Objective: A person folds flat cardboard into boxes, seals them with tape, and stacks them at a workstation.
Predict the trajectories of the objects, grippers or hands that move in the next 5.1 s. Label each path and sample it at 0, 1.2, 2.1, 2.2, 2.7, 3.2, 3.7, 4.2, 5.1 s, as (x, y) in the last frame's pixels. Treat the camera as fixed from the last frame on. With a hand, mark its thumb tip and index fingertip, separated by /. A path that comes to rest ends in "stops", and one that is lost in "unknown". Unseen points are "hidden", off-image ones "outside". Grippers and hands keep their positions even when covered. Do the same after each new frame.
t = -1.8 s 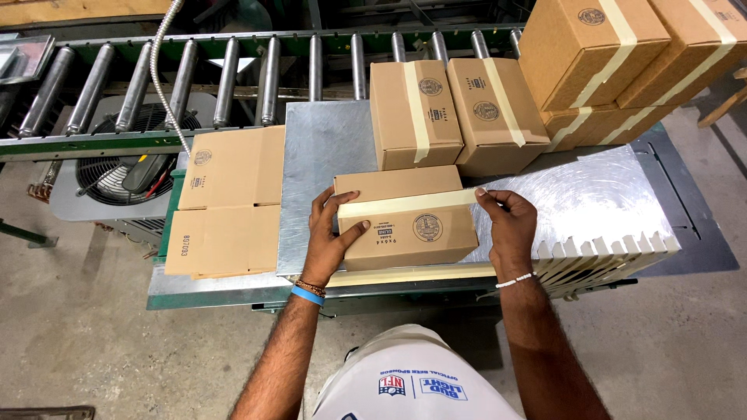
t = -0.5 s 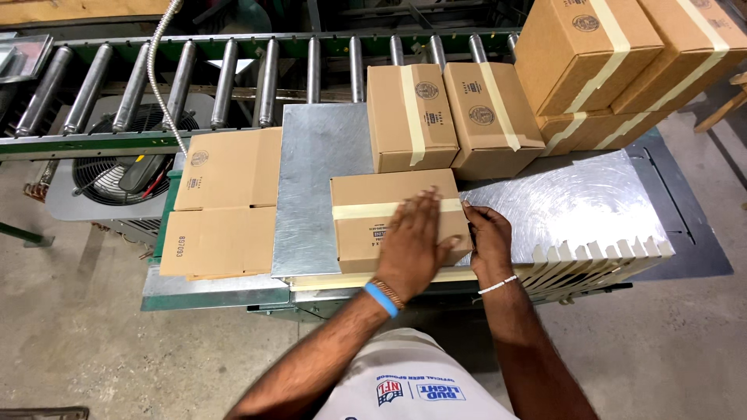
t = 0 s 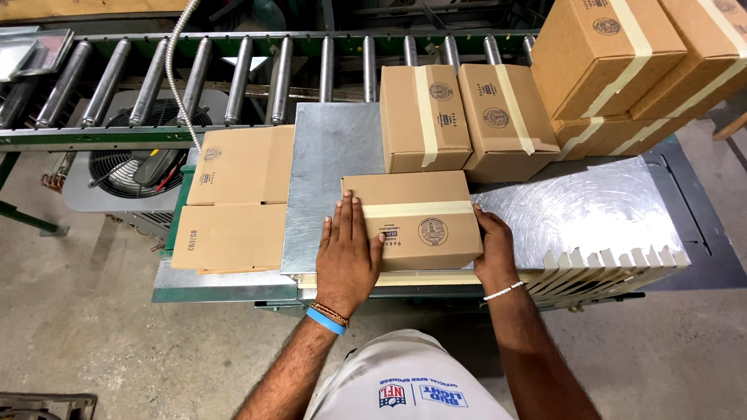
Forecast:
small printed cardboard box: (411, 219) (401, 240) (492, 84) (495, 71) (519, 76) (513, 83) stops
small printed cardboard box: (236, 199) (236, 199) (236, 199) (236, 199) (236, 199) (236, 199) (236, 199) (240, 200) (211, 221)
strip of masking tape: (414, 209) (408, 232) (519, 80) (523, 61) (542, 62) (527, 59) stops
left hand: (383, 235)/(357, 202) (356, 248)/(317, 238) (475, 30)/(437, 22) (486, 6)/(452, 7) (509, 25)/(461, 19) (450, 100)/(431, 94) (220, 215)/(211, 213) (203, 237)/(178, 240) (129, 242)/(127, 241)
right hand: (474, 206)/(474, 218) (465, 280)/(461, 211) (524, 174)/(549, 129) (520, 155)/(546, 111) (539, 111)/(553, 99) (542, 126)/(542, 111) (401, 181)/(401, 171) (374, 204)/(370, 198) (380, 198)/(375, 191)

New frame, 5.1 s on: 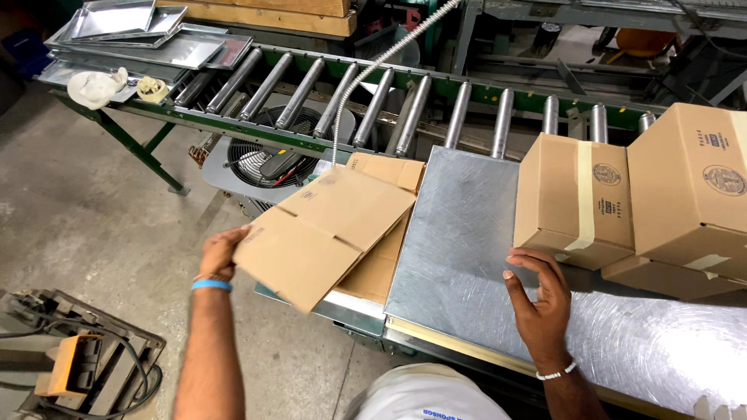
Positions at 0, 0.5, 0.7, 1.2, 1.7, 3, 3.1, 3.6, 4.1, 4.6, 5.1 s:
small printed cardboard box: (323, 233) (302, 317) (386, 348) (549, 327) (562, 306) (603, 297) (600, 296) (589, 295) (584, 304) (590, 302) (559, 290)
left hand: (249, 229)/(248, 228) (222, 262)/(231, 257) (302, 272)/(308, 272) (355, 244)/(401, 233) (474, 274)/(471, 224) (454, 282)/(471, 229) (460, 279)/(471, 225) (472, 276)/(481, 222) (479, 286)/(484, 190) (480, 253)/(488, 277) (479, 274)/(470, 231)
right hand: (510, 271)/(508, 263) (482, 304)/(541, 236) (495, 341)/(492, 290) (652, 371)/(599, 351) (581, 399)/(582, 357) (687, 323)/(655, 302) (684, 323)/(652, 283) (656, 281)/(630, 248) (645, 312)/(622, 232) outside/(635, 239) (585, 313)/(632, 252)

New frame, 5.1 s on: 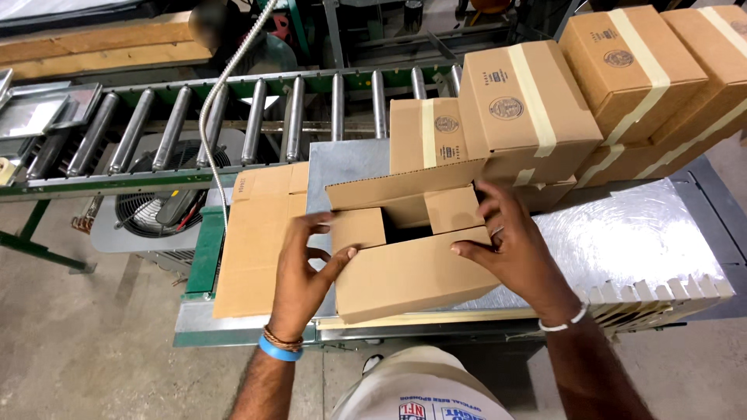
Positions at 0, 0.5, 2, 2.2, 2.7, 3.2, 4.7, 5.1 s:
small printed cardboard box: (409, 243) (411, 249) (402, 248) (402, 250) (401, 253) (405, 254) (400, 254) (393, 257)
strip of masking tape: hidden hidden (566, 312) (566, 312) (563, 315) (561, 320) (451, 373) (416, 270)
left hand: (357, 251)/(339, 215) (351, 245)/(348, 222) (360, 269)/(360, 236) (358, 267)/(360, 234) (365, 267)/(366, 233) (368, 267)/(371, 233) (362, 257)/(371, 229) (362, 257)/(370, 229)
right hand: (457, 252)/(477, 188) (447, 256)/(441, 213) (583, 290)/(578, 276) (572, 289)/(568, 281) (575, 287)/(568, 282) (585, 298)/(583, 298) (462, 315)/(468, 292) (427, 216)/(437, 207)

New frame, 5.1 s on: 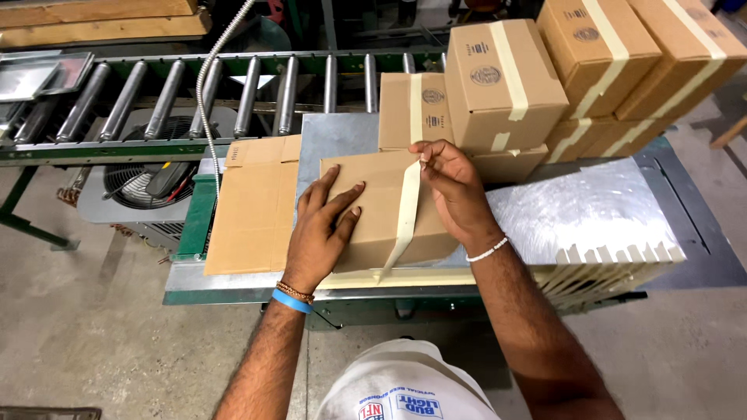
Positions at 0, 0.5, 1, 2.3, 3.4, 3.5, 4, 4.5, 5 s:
strip of masking tape: (406, 219) (402, 203) (403, 191) (379, 183) (400, 182) (400, 178) (418, 175) (415, 183) (421, 175)
left hand: (357, 210)/(365, 185) (413, 208)/(391, 167) (407, 221)/(392, 184) (303, 189)/(299, 189) (313, 181)/(308, 159) (350, 203)/(342, 171) (348, 212)/(339, 177) stops
right hand: (418, 171)/(426, 164) (402, 179)/(426, 159) (405, 185)/(446, 149) (461, 167)/(470, 155) (466, 169)/(473, 155) (469, 165)/(479, 150) (483, 153)/(538, 134) (478, 170)/(523, 154) (501, 152)/(543, 140)

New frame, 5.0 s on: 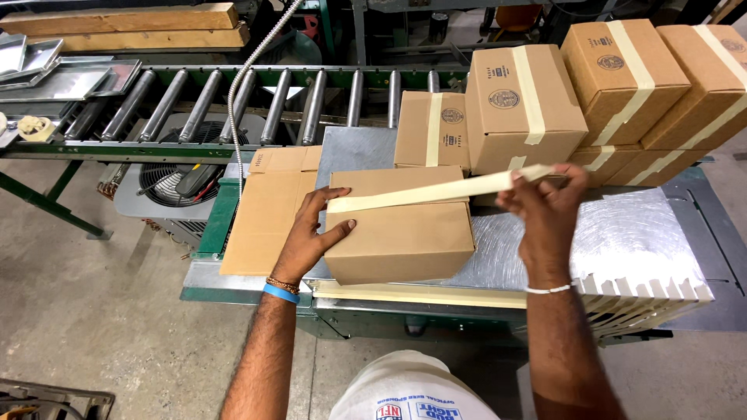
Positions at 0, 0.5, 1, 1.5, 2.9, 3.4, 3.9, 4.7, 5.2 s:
small printed cardboard box: (398, 224) (399, 222) (399, 221) (401, 221) (393, 223) (399, 222) (398, 222) (405, 253) (416, 243)
strip of masking tape: (432, 192) (425, 157) (438, 180) (430, 197) (387, 205) (402, 203) (396, 203) hidden hidden
left hand: (355, 223)/(348, 190) (361, 213)/(347, 196) (359, 223)/(348, 194) (360, 226)/(348, 194) (465, 234)/(434, 191) (367, 226)/(334, 198) (358, 226)/(324, 191) (329, 287)/(334, 256) (367, 254)/(351, 236)
right hand: (515, 174)/(559, 165) (519, 99)/(537, 102) (554, 143)/(568, 145) (517, 182)/(525, 187) (466, 229)/(460, 228) (465, 224)/(460, 228) (477, 209)/(472, 208) (510, 280)/(468, 255) (447, 277)/(455, 252)

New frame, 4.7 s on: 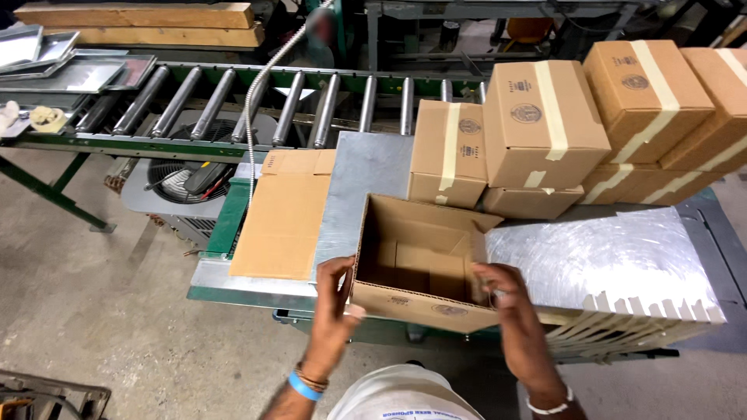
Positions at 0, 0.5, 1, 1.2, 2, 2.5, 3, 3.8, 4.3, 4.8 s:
small printed cardboard box: (423, 264) (433, 254) (433, 252) (432, 248) (428, 255) (427, 252) stops
strip of masking tape: hidden hidden hidden hidden hidden hidden hidden (572, 329) (578, 331) (576, 371)
left hand: (346, 295)/(350, 263) (384, 263)/(367, 243) (398, 267)/(384, 253) (401, 256)/(382, 248) (394, 267)/(366, 223) (391, 267)/(384, 231) (388, 268)/(387, 234) (388, 267)/(383, 232) stops
right hand: (531, 297)/(485, 268) (463, 290)/(472, 264) (463, 281)/(481, 226) (464, 270)/(502, 212) (454, 276)/(467, 234) (455, 262)/(462, 228) (571, 273)/(576, 253) (592, 302)/(589, 298) (595, 314)/(597, 309) (614, 393)/(605, 385)

